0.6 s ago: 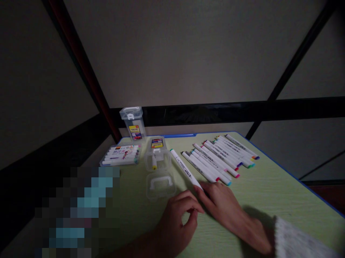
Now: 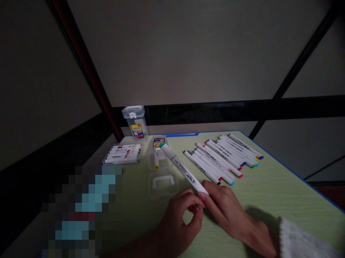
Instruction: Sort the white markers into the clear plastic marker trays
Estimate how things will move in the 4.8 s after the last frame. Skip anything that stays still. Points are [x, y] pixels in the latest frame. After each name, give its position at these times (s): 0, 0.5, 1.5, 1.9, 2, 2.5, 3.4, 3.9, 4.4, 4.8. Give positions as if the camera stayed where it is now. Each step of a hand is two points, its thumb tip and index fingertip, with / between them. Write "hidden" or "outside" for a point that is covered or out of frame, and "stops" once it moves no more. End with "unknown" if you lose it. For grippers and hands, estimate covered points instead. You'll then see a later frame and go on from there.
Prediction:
white marker with green ends: [185, 172] [174, 188] [174, 195] [176, 193] [177, 193] [181, 193] [185, 193] [185, 193] [184, 191] [185, 190]
left hand: [199, 210]/[203, 215] [195, 204]/[194, 198] [202, 207]/[196, 209] [198, 200]/[196, 210] [196, 198]/[195, 210] [197, 201]/[192, 211] [192, 195]/[191, 203] [190, 189]/[191, 204] [193, 185]/[197, 205] [193, 187]/[200, 206]
right hand: [198, 193]/[204, 205] [197, 207]/[196, 209] [199, 217]/[201, 220] [198, 220]/[200, 222] [198, 221]/[200, 222] [208, 243]/[202, 222] [210, 227]/[194, 213] [211, 227]/[194, 214] [208, 222]/[196, 218] [207, 217]/[199, 220]

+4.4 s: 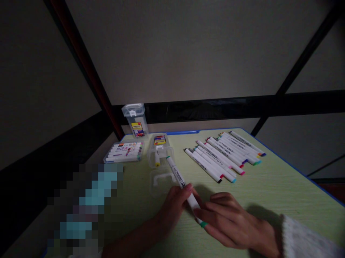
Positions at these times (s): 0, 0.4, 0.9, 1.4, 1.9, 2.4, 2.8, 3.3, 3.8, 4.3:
white marker with green ends: [185, 189] [186, 188] [185, 186] [184, 185] [185, 182] [183, 180] [178, 173] [172, 166] [166, 155] [166, 155]
left hand: [193, 183]/[197, 203] [194, 185]/[201, 204] [198, 196]/[199, 201] [195, 194]/[200, 200] [201, 214]/[203, 206] [198, 203]/[202, 200] unknown
right hand: [209, 220]/[197, 216] [208, 216]/[200, 218] [209, 217]/[197, 212] [208, 216]/[197, 209] [208, 212]/[199, 205] [206, 210]/[198, 205] [205, 206]/[197, 203] [204, 205]/[195, 201] [204, 205]/[195, 202] [204, 205]/[196, 205]

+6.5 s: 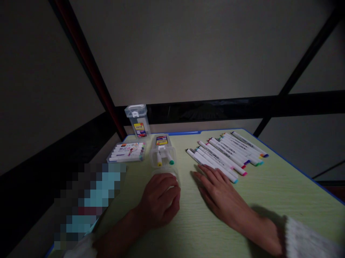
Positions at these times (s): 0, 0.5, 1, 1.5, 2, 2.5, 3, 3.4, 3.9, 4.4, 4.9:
white marker with black ends: [202, 164] [202, 166] [196, 170] [197, 178] [197, 175] [194, 172] [193, 174] [192, 179] [192, 185] stops
left hand: [177, 193]/[182, 194] [183, 205]/[187, 209] [184, 205]/[187, 210] [186, 205]/[187, 210] [187, 206]/[188, 211] [186, 202]/[190, 205] [185, 201]/[192, 187] [186, 203]/[199, 188] [187, 203]/[198, 193] [189, 205]/[200, 192] [189, 205]/[201, 194]
right hand: [203, 187]/[194, 174] [205, 184]/[200, 173] [209, 182]/[199, 173] [205, 193]/[195, 179] [204, 189]/[197, 178] [203, 186]/[198, 176] [203, 193]/[195, 181] [200, 197]/[193, 182] [198, 200]/[192, 185] [198, 204]/[191, 186] [196, 211]/[189, 191]

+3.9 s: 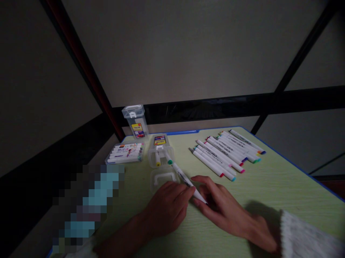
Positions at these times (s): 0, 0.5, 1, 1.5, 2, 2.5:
left hand: [186, 202]/[196, 191] [188, 204]/[198, 191] [188, 204]/[199, 193] [188, 205]/[196, 199] [188, 204]/[194, 202] [189, 204]/[194, 203]
right hand: [196, 199]/[190, 183] [196, 202]/[190, 185] [194, 210]/[187, 190] [194, 212]/[186, 194] [193, 211]/[189, 202] [193, 211]/[190, 202]

